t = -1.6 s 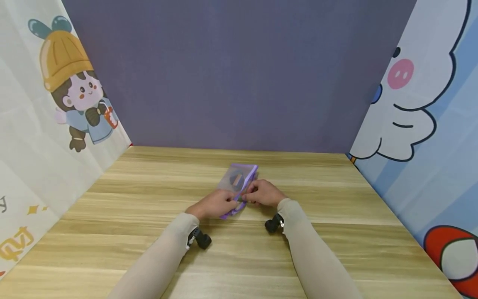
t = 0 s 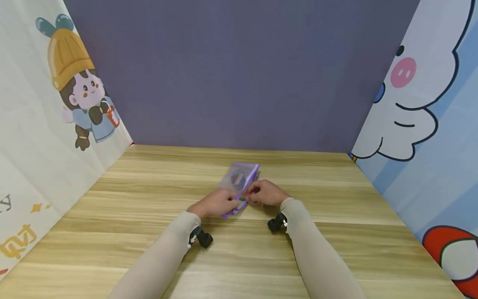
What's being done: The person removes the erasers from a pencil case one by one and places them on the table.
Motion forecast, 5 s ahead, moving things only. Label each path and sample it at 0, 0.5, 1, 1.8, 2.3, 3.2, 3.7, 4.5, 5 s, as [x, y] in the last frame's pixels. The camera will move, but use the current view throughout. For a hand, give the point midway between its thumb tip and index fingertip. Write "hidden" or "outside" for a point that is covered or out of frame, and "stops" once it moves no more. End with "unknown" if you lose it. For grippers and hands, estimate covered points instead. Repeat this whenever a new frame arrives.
translucent purple pencil case: [238, 187] [243, 180] stops
green and pink eraser: [243, 197] [248, 189] [250, 189] [251, 190] [251, 188] stops
left hand: [238, 207] [245, 199] stops
right hand: [249, 199] [253, 191] [256, 190] [256, 190] [256, 188] [257, 190] stops

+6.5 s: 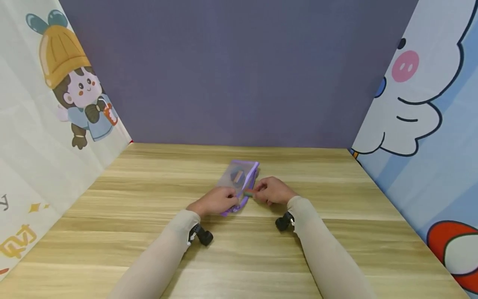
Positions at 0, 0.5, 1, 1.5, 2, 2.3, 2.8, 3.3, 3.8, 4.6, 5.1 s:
green and pink eraser: [249, 193] [250, 194] [252, 192] [261, 190] [266, 187] [269, 185] [273, 182] [278, 180] [281, 181] [285, 179] [286, 180]
right hand: [256, 197] [257, 197] [259, 196] [267, 192] [272, 189] [275, 187] [279, 185] [284, 184] [287, 184] [292, 181] [292, 180]

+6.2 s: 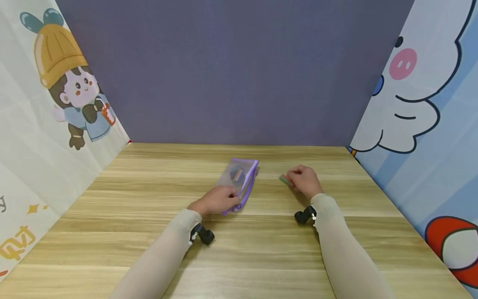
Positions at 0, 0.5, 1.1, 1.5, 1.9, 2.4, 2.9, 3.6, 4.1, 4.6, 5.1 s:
right hand: [291, 173] [282, 174] [277, 178] [276, 179] [271, 181] [263, 179] [261, 179] [254, 178] [250, 182] [250, 185] [250, 186]

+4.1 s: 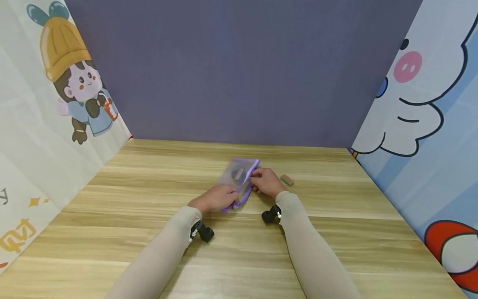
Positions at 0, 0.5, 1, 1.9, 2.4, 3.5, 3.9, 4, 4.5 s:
translucent purple pencil case: [238, 182] [239, 182] [239, 183] [238, 183] [239, 183] [241, 187] [236, 191] [236, 191] [228, 191]
left hand: [239, 200] [240, 201] [239, 201] [239, 201] [239, 201] [242, 205] [237, 210] [236, 211] [226, 212]
right hand: [251, 181] [251, 184] [252, 185] [251, 185] [249, 185] [253, 190] [249, 195] [250, 195] [243, 196]

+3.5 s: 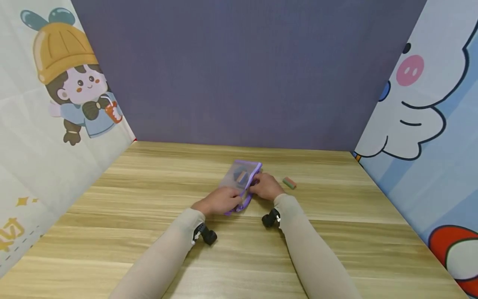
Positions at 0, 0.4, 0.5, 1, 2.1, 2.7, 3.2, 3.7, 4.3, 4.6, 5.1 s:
translucent purple pencil case: [240, 185] [235, 189] [235, 189] [227, 189] [231, 187] stops
left hand: [241, 203] [235, 208] [234, 209] [224, 209] stops
right hand: [252, 190] [249, 194] [249, 194] [242, 195] [245, 193] [246, 192] [248, 190] [248, 191] [247, 196] stops

